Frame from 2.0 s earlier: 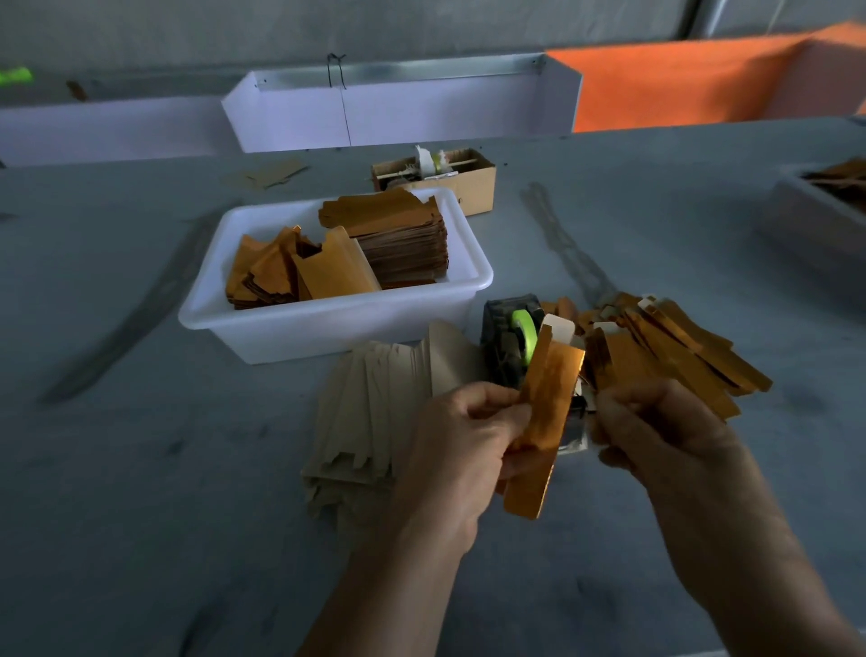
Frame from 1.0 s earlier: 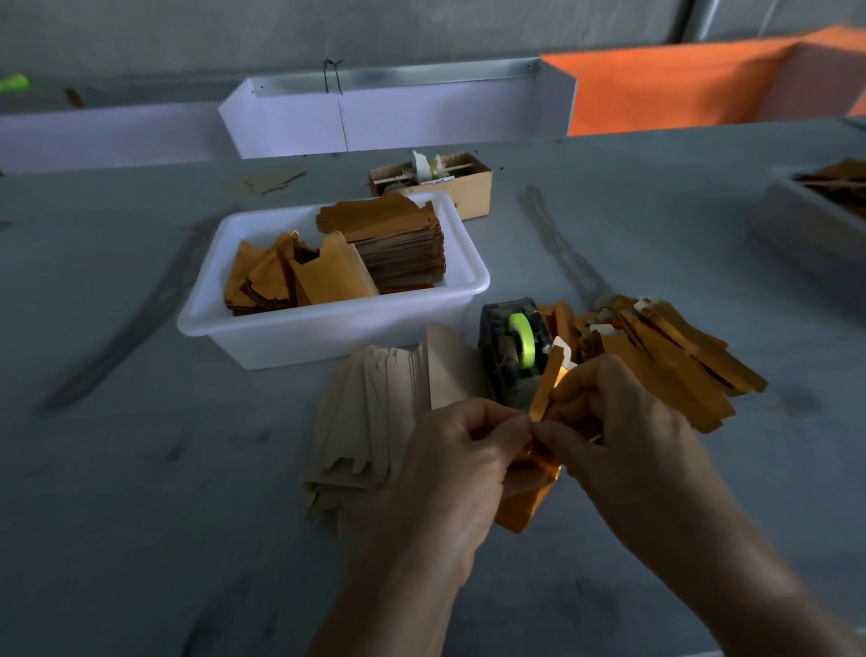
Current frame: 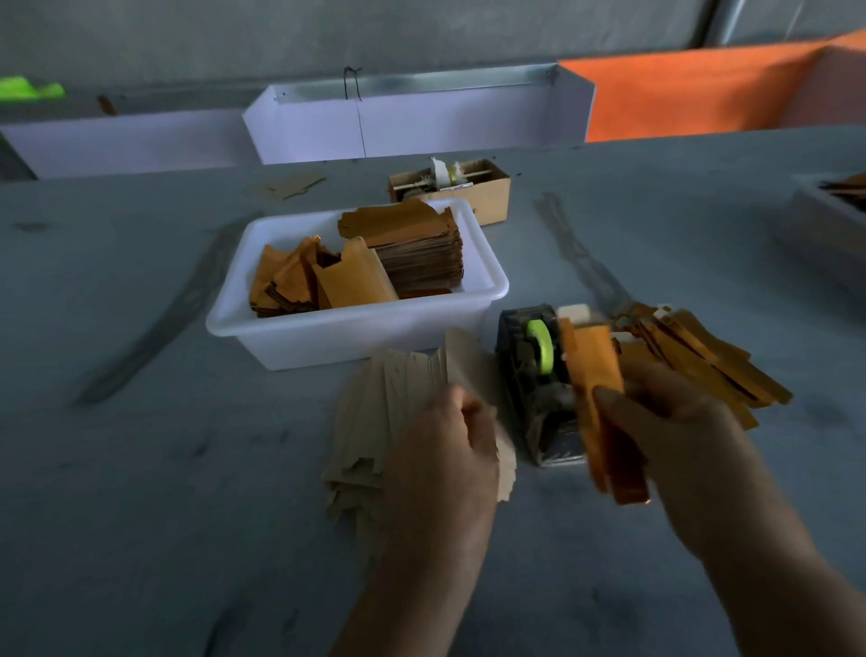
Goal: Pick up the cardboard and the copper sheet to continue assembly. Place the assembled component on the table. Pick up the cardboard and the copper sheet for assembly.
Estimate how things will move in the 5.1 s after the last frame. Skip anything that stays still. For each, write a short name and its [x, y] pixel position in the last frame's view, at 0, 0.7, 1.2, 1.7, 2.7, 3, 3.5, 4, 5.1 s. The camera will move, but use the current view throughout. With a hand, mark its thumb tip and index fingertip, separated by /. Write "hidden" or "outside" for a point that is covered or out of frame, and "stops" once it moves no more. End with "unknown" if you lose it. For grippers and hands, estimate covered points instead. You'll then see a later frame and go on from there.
copper foil cardboard box blank: [602, 406] [646, 368] stops
copper foil cardboard box blank: hidden hidden hidden [475, 408] [487, 427] [516, 439] [538, 480] [554, 427] [496, 428]
left hand: [492, 398]/[486, 405] [476, 398]/[430, 375] [449, 379]/[431, 382] [432, 412]/[438, 432] [506, 437]/[514, 425] [524, 430]/[540, 447] [534, 446]/[524, 440] [540, 453]/[520, 385] [481, 414]/[485, 425]
right hand: [596, 387]/[586, 371] [623, 406]/[622, 382] [589, 431]/[578, 411] [541, 420]/[548, 404] [503, 466]/[517, 450] [516, 452]/[514, 443] [528, 440]/[521, 429] [525, 419]/[523, 422] [607, 394]/[598, 399]

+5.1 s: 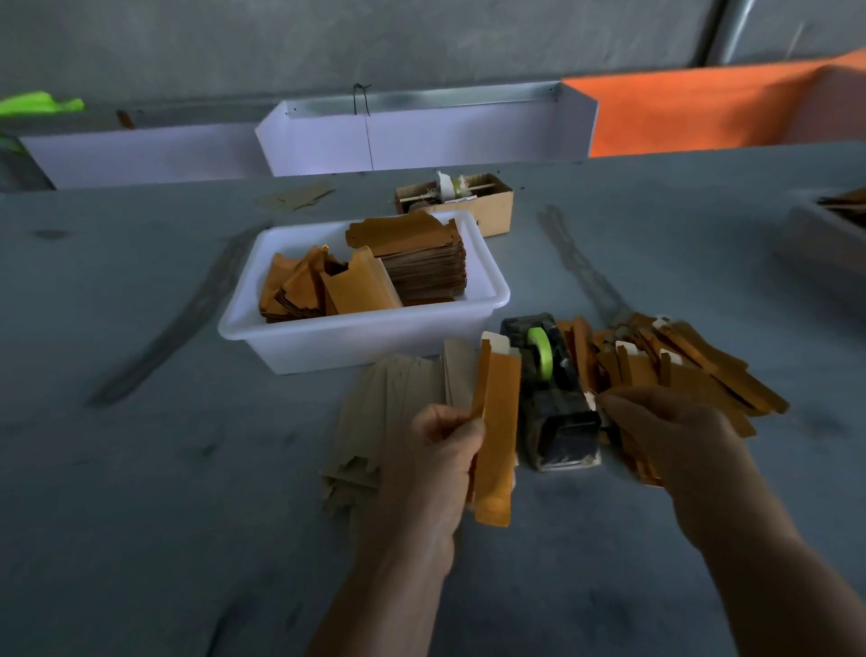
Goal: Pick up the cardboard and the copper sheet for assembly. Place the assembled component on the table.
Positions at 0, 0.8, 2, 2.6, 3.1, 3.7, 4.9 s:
copper foil cardboard box blank: [495, 431] [548, 420] [568, 420] [566, 443] [570, 443] [570, 396] [627, 392]
left hand: [481, 417]/[485, 427] [535, 404]/[543, 411] [556, 406]/[559, 411] [564, 430]/[572, 433] [566, 422]/[582, 439] [543, 411]/[554, 418] [427, 386]/[424, 398]
right hand: [604, 399]/[595, 404] [559, 388]/[550, 399] [610, 422]/[611, 434] [569, 431]/[564, 389] [557, 427]/[580, 404] [554, 426]/[587, 414] [660, 394]/[651, 393]

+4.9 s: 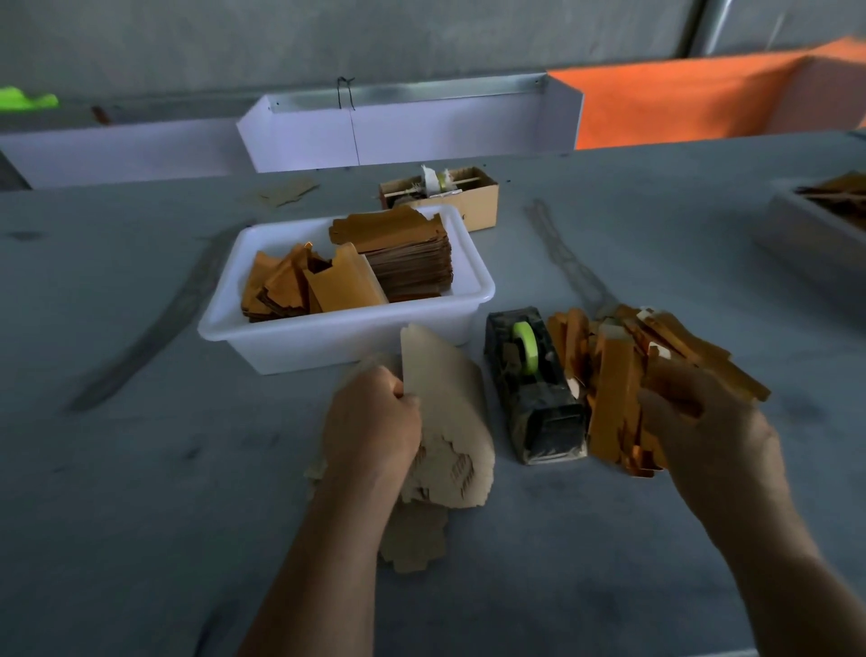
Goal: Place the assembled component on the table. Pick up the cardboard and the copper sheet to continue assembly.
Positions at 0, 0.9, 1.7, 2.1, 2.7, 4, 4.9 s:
copper foil cardboard box blank: [440, 400] [506, 408] [515, 420] [533, 472] [543, 412] [535, 414] [548, 415]
left hand: [412, 383]/[409, 395] [515, 411]/[491, 385] [524, 413]/[534, 430] [532, 442]/[528, 438] [533, 523]/[514, 451] [518, 409]/[527, 412] [532, 406]/[535, 413]
right hand: [643, 385]/[635, 384] [537, 431]/[503, 416] [536, 415]/[517, 427] [526, 434]/[513, 425] [520, 418]/[510, 425] [542, 395]/[544, 407] [553, 419]/[557, 429]

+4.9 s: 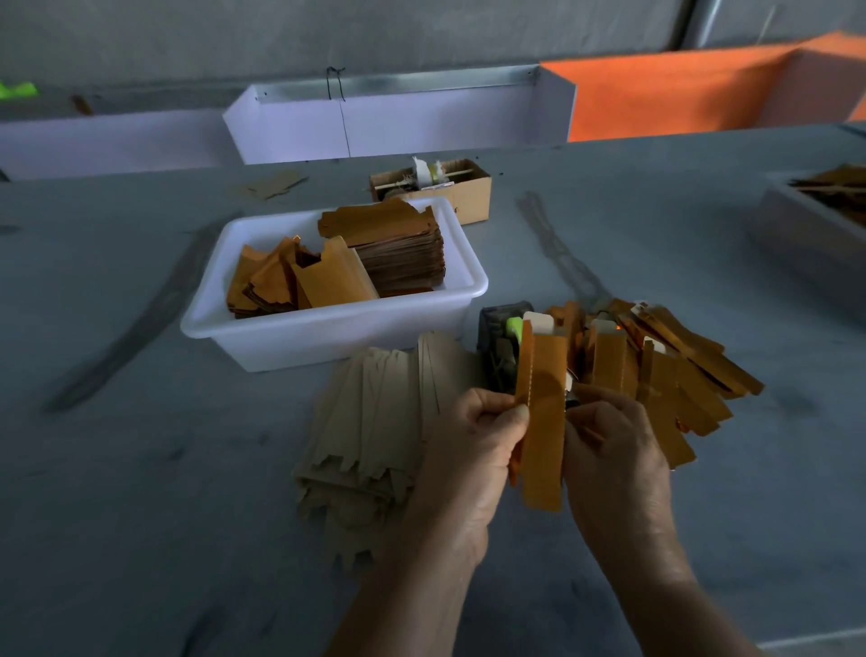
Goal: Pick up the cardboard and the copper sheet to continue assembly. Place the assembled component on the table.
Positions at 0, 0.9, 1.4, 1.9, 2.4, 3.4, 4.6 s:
copper foil cardboard box blank: [543, 412] [555, 426] [536, 442] [540, 445] [546, 441] [602, 379] [602, 379]
left hand: [526, 403]/[530, 411] [538, 417]/[544, 418] [544, 423]/[549, 422] [532, 422]/[548, 433] [534, 437]/[551, 452] [438, 393]/[391, 367] [484, 415]/[462, 421]
right hand: [548, 416]/[552, 427] [580, 415]/[570, 418] [541, 431]/[552, 391] [528, 427]/[557, 407] [527, 421]/[574, 392] [634, 364]/[670, 325] [524, 416]/[503, 418]

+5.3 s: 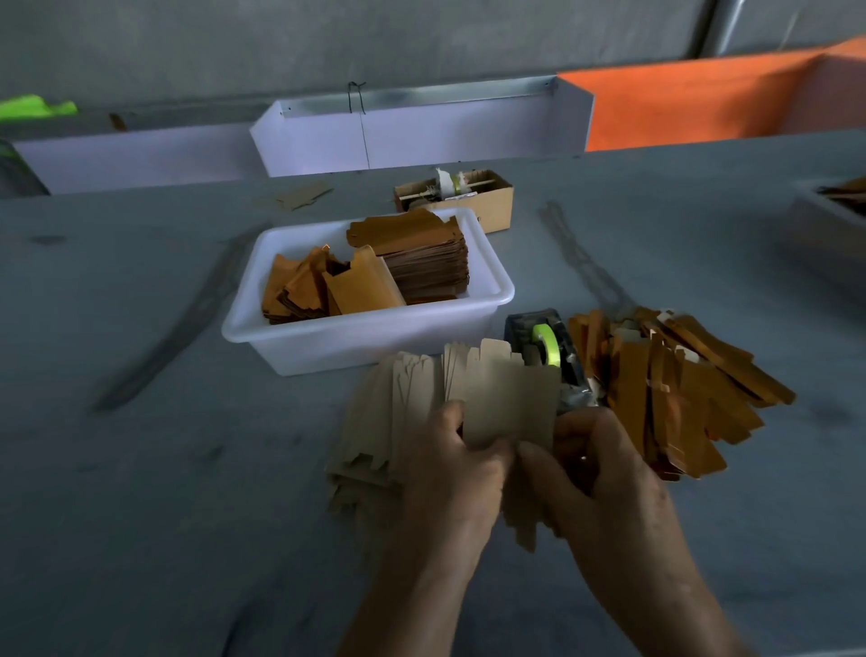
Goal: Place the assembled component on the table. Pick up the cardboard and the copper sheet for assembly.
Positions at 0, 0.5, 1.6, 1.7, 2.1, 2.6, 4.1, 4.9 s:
copper foil cardboard box blank: [511, 427] [530, 457] [588, 430] [594, 440] [533, 466] [540, 442] [570, 414] [583, 453]
left hand: [516, 430]/[509, 412] [530, 434]/[536, 457] [605, 556]/[579, 501] [583, 535]/[580, 478] [529, 452]/[528, 455] [515, 431]/[524, 428] [546, 390]/[555, 394] [574, 428]/[578, 428]
right hand: [517, 447]/[542, 440] [534, 442]/[549, 433] [552, 438]/[549, 455] [564, 437]/[554, 442] [601, 409]/[586, 412] [571, 397]/[573, 412] [584, 421]/[582, 435] [579, 435]/[562, 434]

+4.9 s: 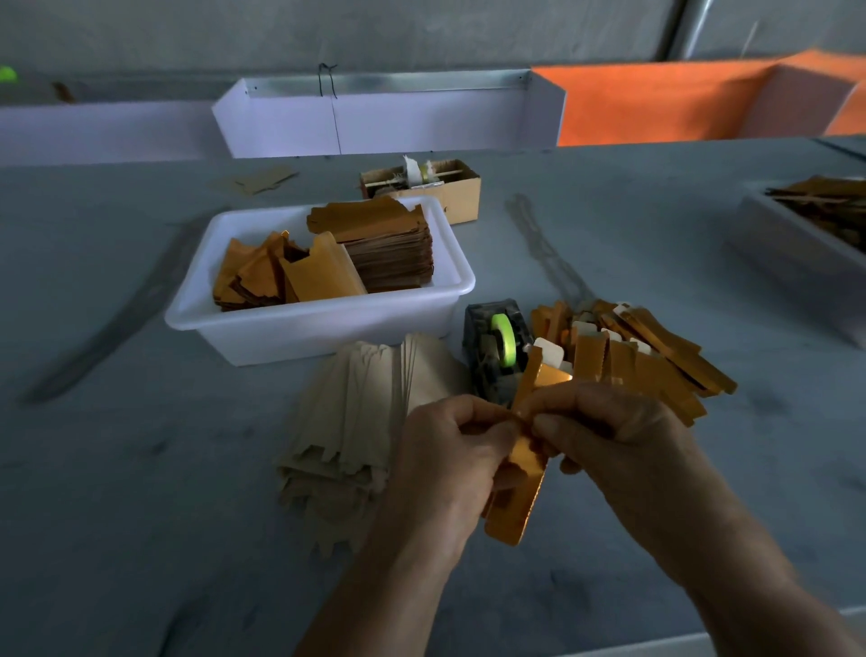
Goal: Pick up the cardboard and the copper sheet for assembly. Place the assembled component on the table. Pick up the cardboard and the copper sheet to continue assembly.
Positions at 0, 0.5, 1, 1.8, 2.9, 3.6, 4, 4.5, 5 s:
copper foil cardboard box blank: [526, 442] [526, 455] [536, 416] [557, 407] [578, 359] stops
copper foil cardboard box blank: hidden hidden hidden hidden [452, 365] [498, 404] [494, 411] [492, 429] [520, 465]
left hand: [526, 417]/[529, 417] [531, 414]/[537, 437] [514, 408]/[529, 431] [456, 391]/[442, 392] [433, 380]/[428, 384] [503, 408]/[488, 389] [510, 416]/[503, 397] [505, 415]/[519, 435] [515, 432]/[500, 429]
right hand: [530, 424]/[512, 423] [520, 429]/[546, 406] [517, 405]/[544, 382] [549, 379]/[549, 365] [546, 378]/[542, 363] [520, 420]/[506, 415] [516, 409]/[512, 383] [501, 432]/[499, 407] [513, 427]/[500, 414]

